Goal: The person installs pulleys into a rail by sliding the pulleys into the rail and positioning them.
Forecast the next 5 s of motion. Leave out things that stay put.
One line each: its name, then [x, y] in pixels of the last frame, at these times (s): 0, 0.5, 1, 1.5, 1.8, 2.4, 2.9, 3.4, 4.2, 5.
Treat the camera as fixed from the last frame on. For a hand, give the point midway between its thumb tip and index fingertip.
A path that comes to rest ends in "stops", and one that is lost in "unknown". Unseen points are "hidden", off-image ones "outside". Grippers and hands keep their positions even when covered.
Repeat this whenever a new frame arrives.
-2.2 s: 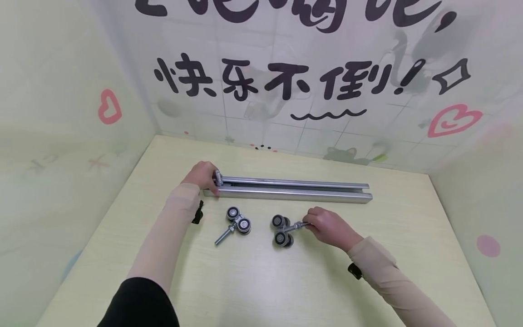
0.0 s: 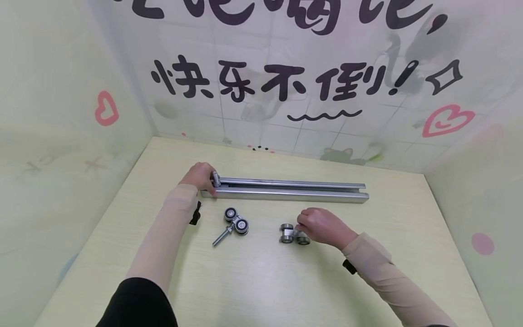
metal four-wheel pulley with bolt: [294, 233] [294, 234] [295, 234] [301, 234] [315, 232] [342, 224] [361, 220] [373, 217] [386, 207] [382, 197]
right hand: [293, 228] [292, 229] [294, 230] [303, 229] [316, 227] [344, 218] [363, 213] [376, 210] [389, 200] [385, 189]

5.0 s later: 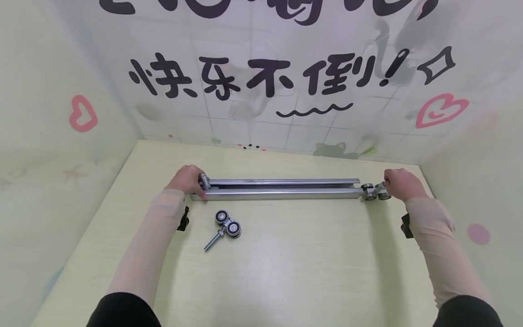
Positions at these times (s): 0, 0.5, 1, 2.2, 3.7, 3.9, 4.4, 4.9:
metal four-wheel pulley with bolt: [376, 192] [372, 187] [368, 187] [358, 186] [342, 185] stops
right hand: [379, 184] [374, 179] [369, 179] [357, 180] [337, 178] [341, 177] [340, 188] [340, 187]

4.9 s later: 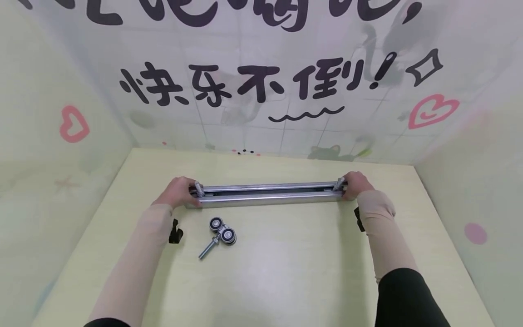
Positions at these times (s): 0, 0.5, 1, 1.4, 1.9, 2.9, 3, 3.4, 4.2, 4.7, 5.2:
left hand: [194, 197] [198, 178] [258, 159] [298, 164] [331, 178] [337, 181] [338, 180] [336, 180] [320, 183] [309, 184] [297, 184]

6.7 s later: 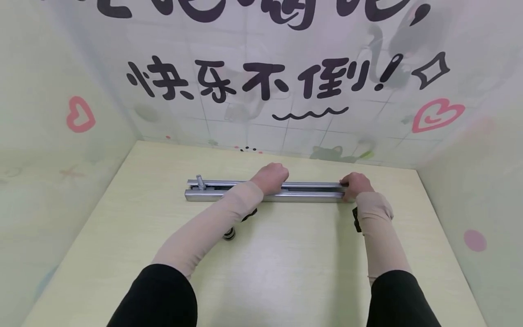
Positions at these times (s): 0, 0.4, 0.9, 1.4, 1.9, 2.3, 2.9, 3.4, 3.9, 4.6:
left hand: [271, 183] [267, 182] [265, 183] [238, 149] [189, 172] [194, 191] stops
right hand: [336, 191] [336, 191] [336, 191] [335, 190] [336, 191] [336, 192] [336, 192] [335, 193] [327, 185] [270, 186]

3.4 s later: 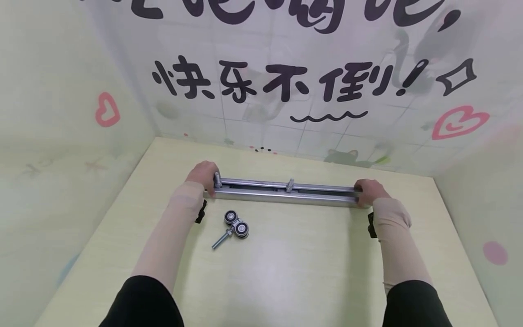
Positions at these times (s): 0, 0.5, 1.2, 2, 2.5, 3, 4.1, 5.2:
right hand: [349, 197] [342, 188] [287, 187] [225, 225] [212, 240] [212, 245] [213, 249] [223, 226]

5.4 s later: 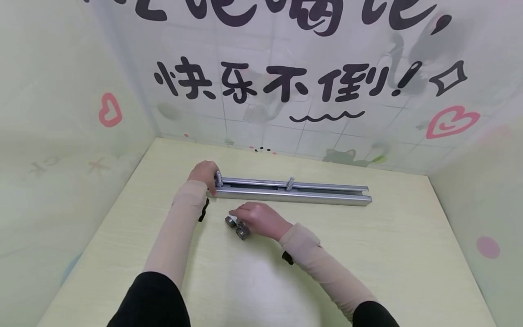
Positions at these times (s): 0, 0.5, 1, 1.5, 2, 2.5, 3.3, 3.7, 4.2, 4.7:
metal four-wheel pulley with bolt: [238, 226] [238, 224] [239, 226] [246, 226] [247, 226] [246, 226] [245, 226] [251, 224] [276, 220] [303, 215]
right hand: [229, 216] [228, 216] [232, 217] [241, 217] [241, 218] [239, 219] [239, 219] [247, 216] [273, 210] [303, 205]

